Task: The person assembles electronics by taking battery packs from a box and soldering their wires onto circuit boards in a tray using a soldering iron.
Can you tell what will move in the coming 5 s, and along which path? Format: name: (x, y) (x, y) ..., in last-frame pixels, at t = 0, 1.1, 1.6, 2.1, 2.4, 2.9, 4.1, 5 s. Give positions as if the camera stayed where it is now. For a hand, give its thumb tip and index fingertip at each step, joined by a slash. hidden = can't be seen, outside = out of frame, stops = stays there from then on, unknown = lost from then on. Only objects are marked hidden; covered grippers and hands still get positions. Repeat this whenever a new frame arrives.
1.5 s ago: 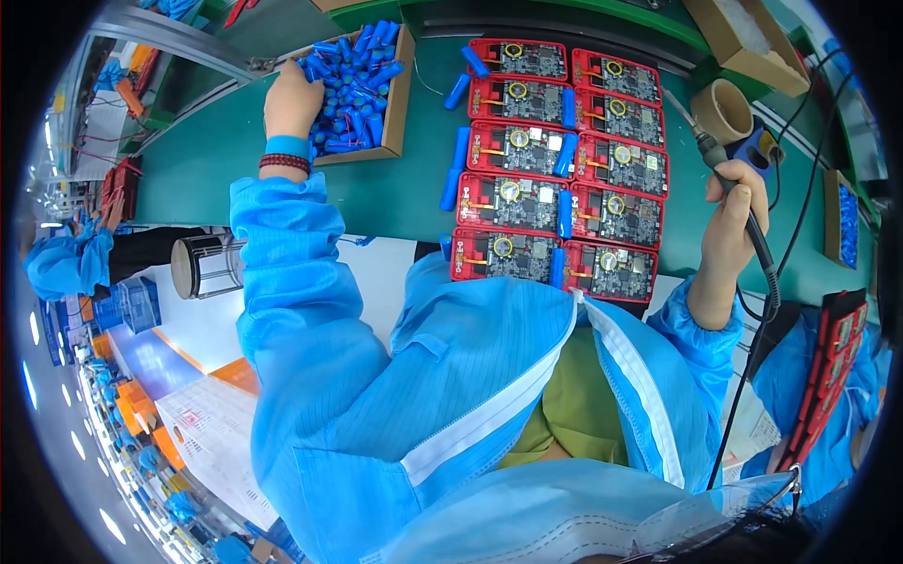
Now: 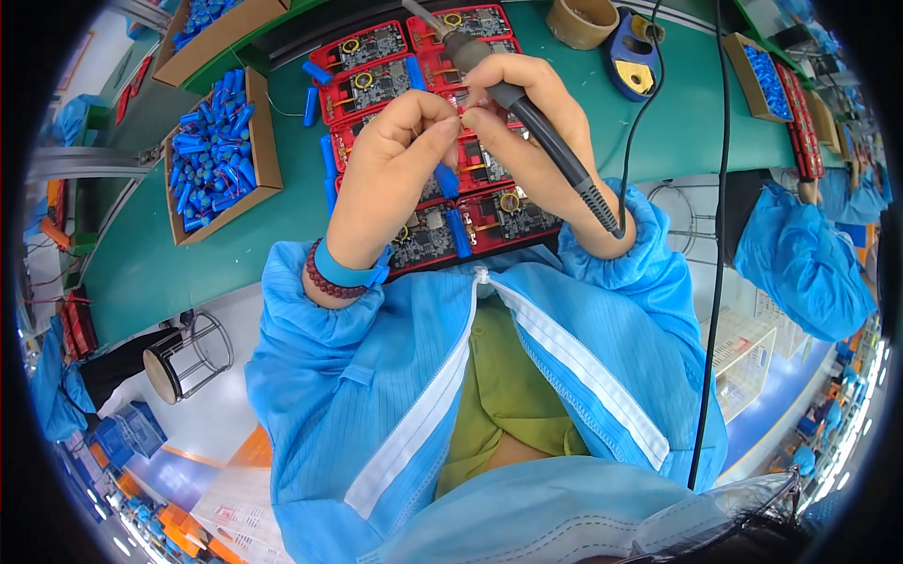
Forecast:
black soldering iron: (519, 107) (511, 120) (567, 62) outside outside (535, 4) (538, 8) outside
left hand: (457, 126)/(462, 125) (462, 126)/(463, 120) (370, 74)/(372, 68) (375, 41)/(373, 45) (418, 19)/(410, 22) (429, 19)/(424, 22) stops
right hand: (474, 109)/(471, 80) (480, 127)/(477, 102) (541, 86)/(537, 53) outside outside outside/(487, 5) outside/(493, 7) outside

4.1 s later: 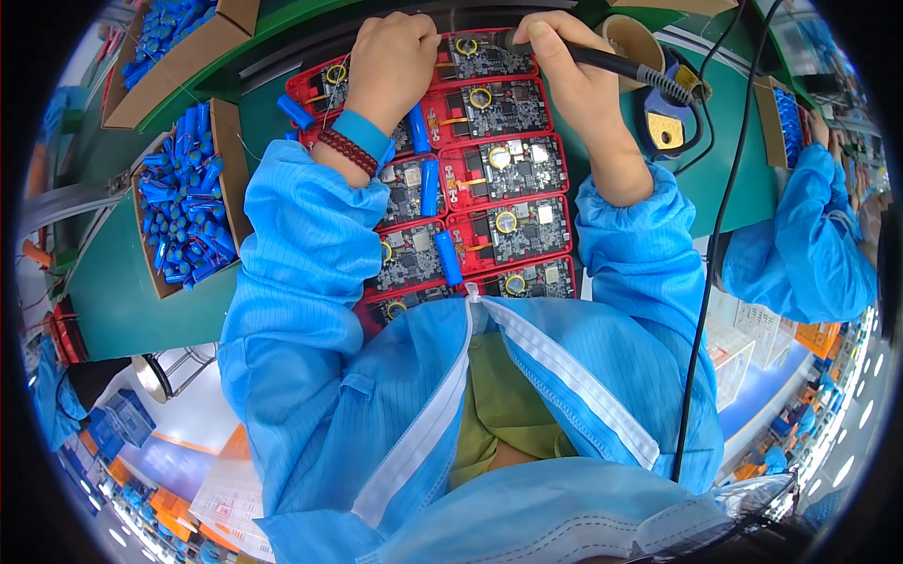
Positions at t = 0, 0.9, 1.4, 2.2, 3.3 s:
black soldering iron: (581, 54) (573, 56) (583, 58) (795, 320) (706, 102)
left hand: (435, 36)/(429, 35) (437, 38)/(430, 41) (436, 36)/(429, 39) (399, 40)/(396, 41) (377, 330)/(382, 316)
right hand: (533, 32)/(521, 37) (541, 42)/(525, 40) (542, 23)/(532, 30) (792, 280)/(792, 284) (592, 285)/(585, 279)

